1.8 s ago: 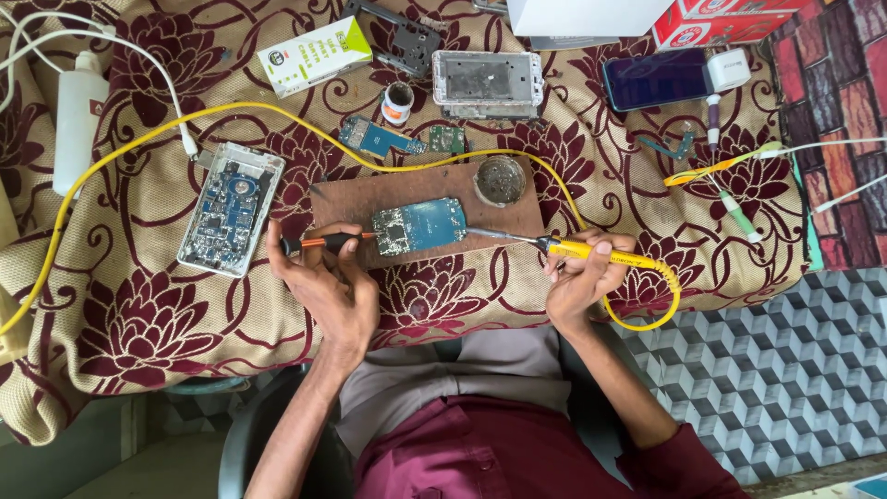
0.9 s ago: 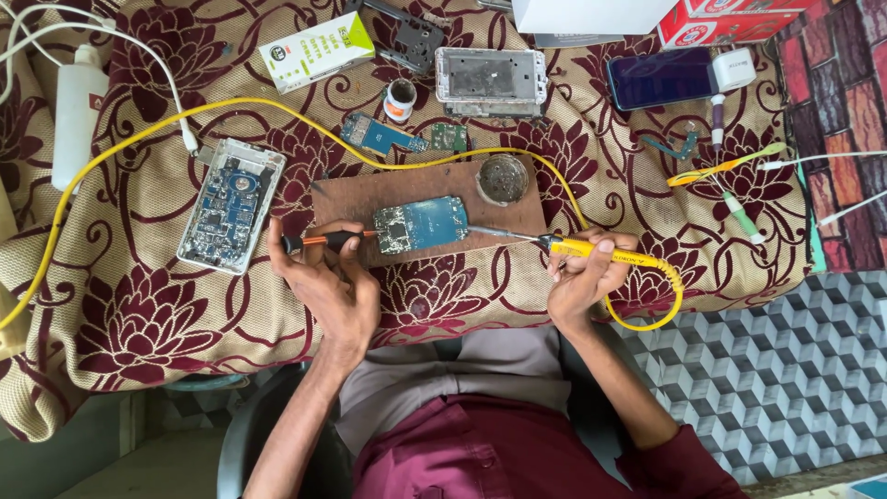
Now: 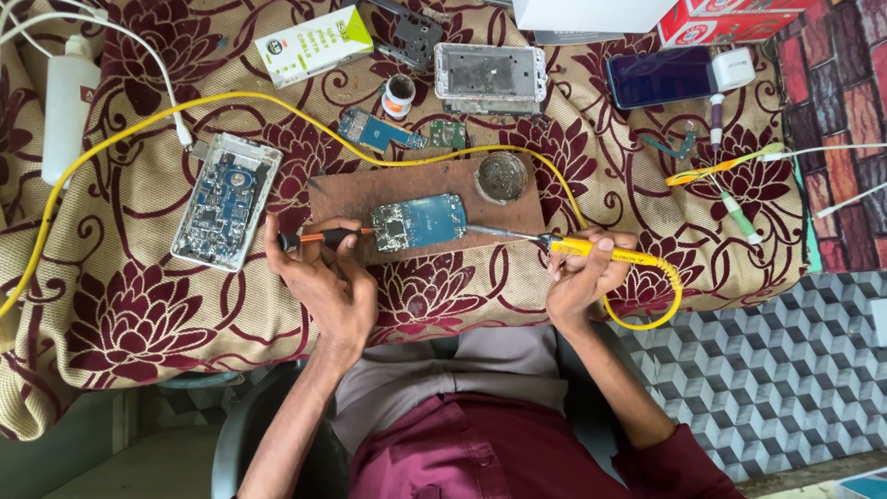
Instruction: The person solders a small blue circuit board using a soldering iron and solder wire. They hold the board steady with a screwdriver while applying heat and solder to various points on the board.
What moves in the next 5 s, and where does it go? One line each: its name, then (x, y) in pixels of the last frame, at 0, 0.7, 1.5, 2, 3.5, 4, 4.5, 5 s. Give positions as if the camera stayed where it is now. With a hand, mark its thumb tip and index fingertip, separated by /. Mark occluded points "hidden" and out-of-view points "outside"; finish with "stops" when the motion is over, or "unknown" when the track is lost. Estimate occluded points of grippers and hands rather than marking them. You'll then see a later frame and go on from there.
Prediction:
yellow soldering iron: (561, 244) (560, 242) (563, 246) (564, 245) (641, 216) (614, 227) (619, 206) (623, 219)
left hand: (339, 249)/(265, 217) (338, 247)/(266, 212) (341, 248)/(265, 213) (343, 246)/(271, 214) (350, 240)/(288, 219) (344, 240)/(277, 218) stops
right hand: (606, 241)/(594, 248) (606, 242)/(592, 247) (612, 244)/(597, 247) (608, 243)/(594, 246) (670, 205)/(643, 231) (648, 219)/(631, 216) (669, 215)/(633, 203) (660, 231)/(639, 224)

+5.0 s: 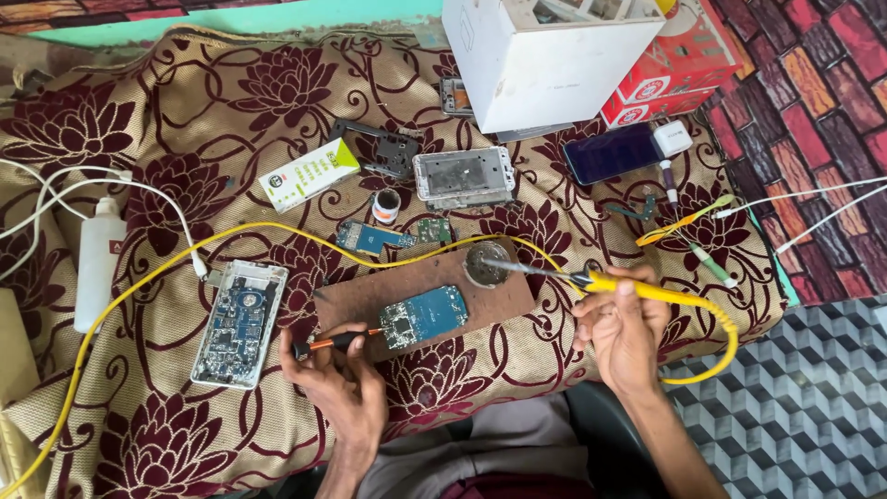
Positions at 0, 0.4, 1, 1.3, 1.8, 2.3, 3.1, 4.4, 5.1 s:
yellow soldering iron: (593, 281) (579, 278) (634, 267) (576, 264) (562, 260) (560, 257) (565, 265) (557, 308) (552, 313)
right hand: (627, 287)/(608, 283) (604, 263)/(592, 280) (677, 268)/(655, 267) (596, 248)/(583, 267) (577, 239)/(573, 266) (575, 240)/(569, 260) (585, 250)/(568, 265) (590, 301)/(569, 301) (579, 304)/(567, 308)

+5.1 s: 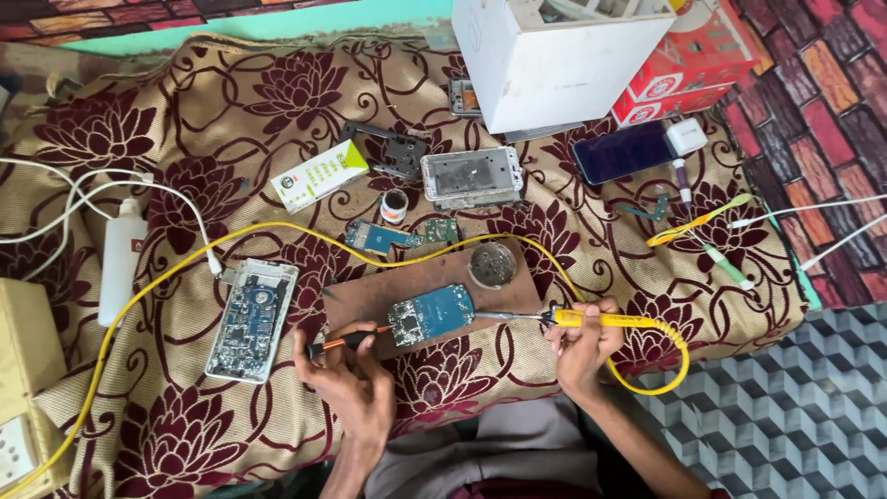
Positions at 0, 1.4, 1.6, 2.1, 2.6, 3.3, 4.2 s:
yellow soldering iron: (564, 317) (503, 259) (514, 262) (537, 283) (554, 290) (569, 313) (566, 326)
left hand: (359, 344)/(300, 329) (368, 354)/(321, 337) (365, 354)/(310, 339) (366, 353)/(331, 338) (361, 349)/(308, 331) stops
right hand: (592, 309)/(580, 313) (479, 264)/(507, 265) (490, 259)/(519, 264) (514, 279)/(537, 287) (535, 287)/(545, 295) (593, 299)/(583, 309) (581, 311)/(587, 329)

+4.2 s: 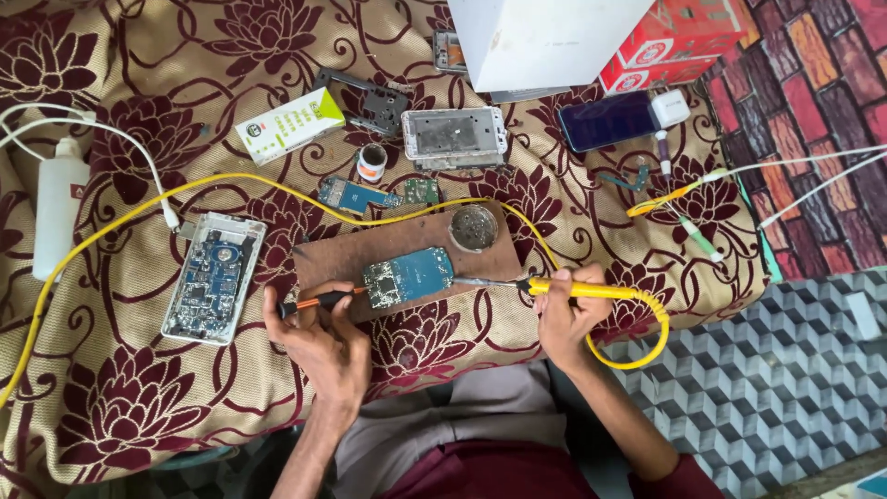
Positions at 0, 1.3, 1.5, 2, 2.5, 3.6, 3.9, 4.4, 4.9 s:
yellow soldering iron: (542, 287) (526, 267) (530, 268) (556, 273) (542, 279) stops
right hand: (558, 272)/(562, 291) (529, 247)/(541, 271) (543, 245)/(554, 272) (590, 255)/(578, 269) (566, 266)/(558, 277) (561, 264)/(553, 273) (571, 257)/(560, 273) (565, 264)/(554, 275) (565, 266)/(560, 274)

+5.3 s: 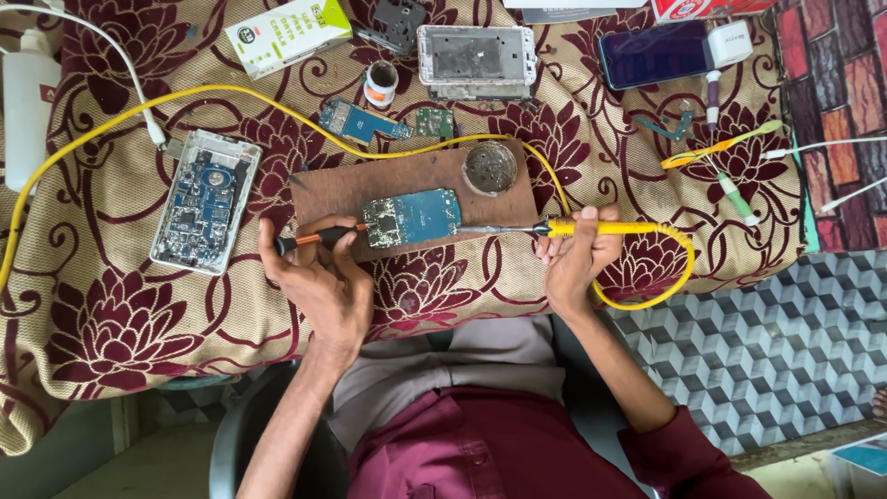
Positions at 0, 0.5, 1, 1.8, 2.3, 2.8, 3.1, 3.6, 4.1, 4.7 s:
yellow soldering iron: (557, 229) (555, 226) (555, 227) (565, 233) (551, 238) (548, 242) stops
left hand: (336, 242)/(277, 222) (339, 242)/(278, 225) (338, 247)/(266, 221) (336, 247)/(265, 226) (340, 254)/(272, 242) (344, 252)/(283, 242) (341, 247)/(286, 231) (341, 252)/(291, 232) (342, 250)/(288, 230) (342, 237)/(298, 230)
right hand: (587, 212)/(580, 227) (586, 207)/(580, 222) (586, 207)/(577, 225) (602, 222)/(586, 233) (572, 245)/(568, 234) (569, 250)/(564, 238) (568, 248)/(564, 239) (565, 251)/(562, 244) (563, 244)/(560, 241) (570, 247)/(564, 242)

